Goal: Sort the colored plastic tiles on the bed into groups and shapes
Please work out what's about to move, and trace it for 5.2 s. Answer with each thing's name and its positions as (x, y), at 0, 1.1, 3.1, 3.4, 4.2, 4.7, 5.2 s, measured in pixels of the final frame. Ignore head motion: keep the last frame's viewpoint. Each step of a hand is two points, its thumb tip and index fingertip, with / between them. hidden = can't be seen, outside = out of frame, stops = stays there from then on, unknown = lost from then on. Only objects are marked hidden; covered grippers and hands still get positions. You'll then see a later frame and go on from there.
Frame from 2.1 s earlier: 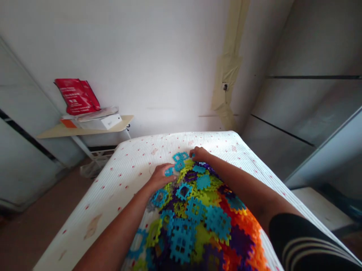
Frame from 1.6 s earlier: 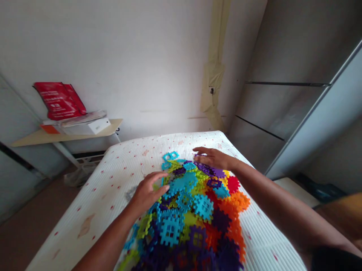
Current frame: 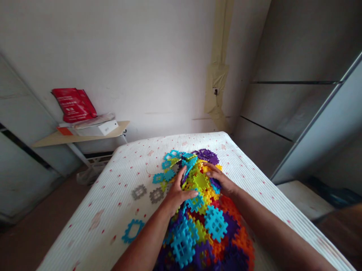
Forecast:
pile of colorful plastic tiles: (198, 211) (192, 215) (190, 201) (186, 198) (184, 201) stops
left hand: (196, 192)/(186, 167) (170, 178)/(169, 168) unknown
right hand: (207, 175)/(202, 165) (179, 149)/(185, 148) (204, 188)/(201, 169) (188, 168)/(191, 152) (217, 244)/(204, 197) outside/(185, 250) (206, 186)/(212, 168)

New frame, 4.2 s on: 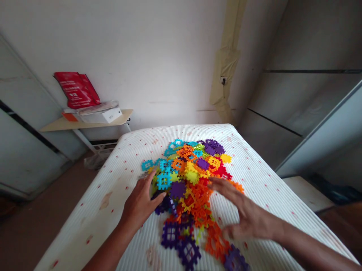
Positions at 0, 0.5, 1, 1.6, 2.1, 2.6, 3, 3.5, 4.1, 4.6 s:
pile of colorful plastic tiles: (189, 188) (189, 187) (188, 187) (191, 183) (193, 181) (184, 180) (183, 181) (181, 182) (181, 184) (187, 190)
left hand: (161, 191)/(156, 171) (176, 270)/(185, 249) (171, 207)/(160, 182) (192, 202)/(182, 171) (196, 185)/(178, 158) (163, 167)/(150, 157) (158, 166)/(144, 155) (153, 173)/(143, 158) (152, 176)/(145, 163) (147, 189)/(143, 172)
right hand: (224, 229)/(212, 185) (205, 260)/(191, 232) (211, 175)/(218, 158) (202, 170)/(199, 159) (201, 153)/(195, 151) (179, 143)/(182, 139) (177, 145)/(178, 139) (168, 141)/(171, 136) (162, 157)/(166, 153) (170, 175)/(172, 167)

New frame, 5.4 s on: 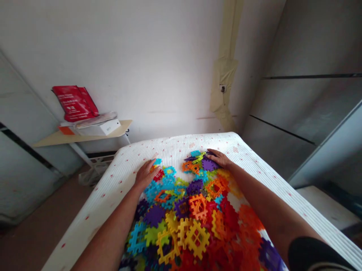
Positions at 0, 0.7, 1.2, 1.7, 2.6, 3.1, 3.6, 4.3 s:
pile of colorful plastic tiles: (195, 215) (181, 228) (187, 252) (189, 247) (177, 226) (185, 220) (176, 222) (164, 219)
left hand: (159, 168)/(156, 161) (153, 176)/(158, 174) (123, 209)/(128, 192) outside (166, 248)/(181, 230) (132, 265)/(152, 241) (119, 202)/(122, 193) (132, 190)/(136, 182)
right hand: (208, 156)/(208, 151) (170, 182)/(165, 169) (209, 205)/(200, 175) outside (178, 202)/(177, 180) (258, 223)/(253, 200) unknown

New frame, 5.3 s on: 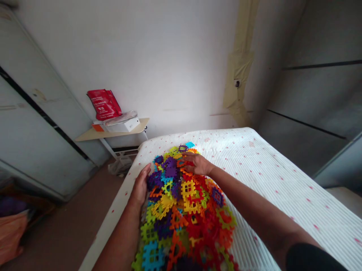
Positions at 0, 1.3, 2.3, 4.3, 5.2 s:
pile of colorful plastic tiles: (181, 207) (183, 206) (181, 207) (180, 209) (181, 199)
left hand: (146, 171)/(151, 165) outside/(189, 247) (121, 204)/(121, 194) unknown
right hand: (187, 168)/(181, 163) outside/(189, 263) (233, 199)/(231, 179) (207, 176)/(205, 165) (213, 169)/(206, 166)

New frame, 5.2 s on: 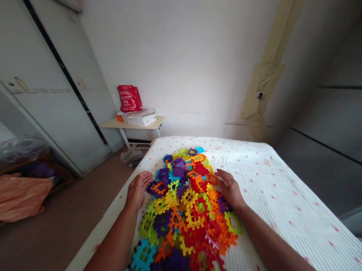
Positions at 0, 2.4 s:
solid red plastic tile: (200, 169) (263, 158)
left hand: (143, 174)/(148, 173) (141, 180)/(143, 180)
right hand: (221, 180)/(214, 174) (257, 162)/(261, 157)

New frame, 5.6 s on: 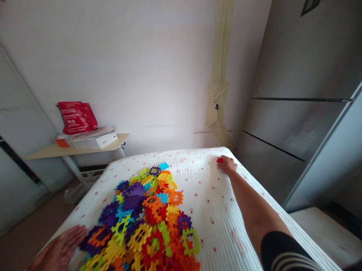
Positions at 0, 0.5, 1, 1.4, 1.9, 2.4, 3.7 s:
right hand: (220, 163)/(221, 156) (222, 162)/(228, 157) (221, 162)/(227, 160) (219, 165)/(225, 162) (222, 161)/(231, 157) (218, 181)/(218, 179) (120, 228)/(121, 219)

